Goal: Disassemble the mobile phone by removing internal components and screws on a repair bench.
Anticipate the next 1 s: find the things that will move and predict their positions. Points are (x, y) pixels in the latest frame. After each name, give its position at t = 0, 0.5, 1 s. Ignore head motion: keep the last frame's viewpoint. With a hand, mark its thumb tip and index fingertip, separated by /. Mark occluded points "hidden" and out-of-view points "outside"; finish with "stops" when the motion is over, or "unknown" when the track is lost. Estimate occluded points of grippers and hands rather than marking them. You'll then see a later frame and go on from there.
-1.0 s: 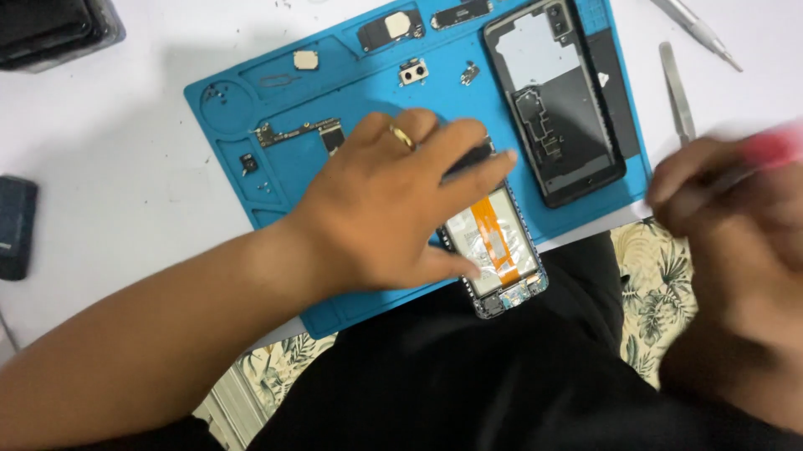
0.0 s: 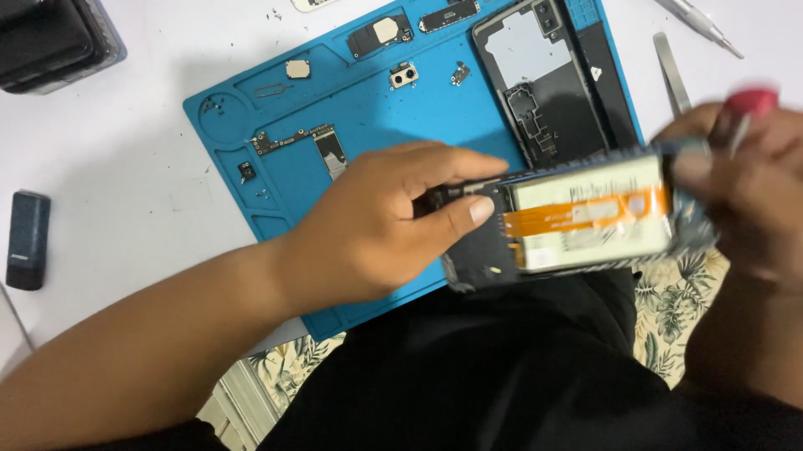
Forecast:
opened phone chassis with battery and orange ribbon cable: (575, 219) (490, 213) (459, 204)
precision screwdriver with red cap: (738, 129) (552, 147) (496, 165)
left hand: (478, 201)/(503, 169) (490, 244)/(473, 183) (434, 175)/(404, 150)
right hand: (681, 166)/(661, 156) (514, 187)/(515, 94) (468, 186)/(486, 138)

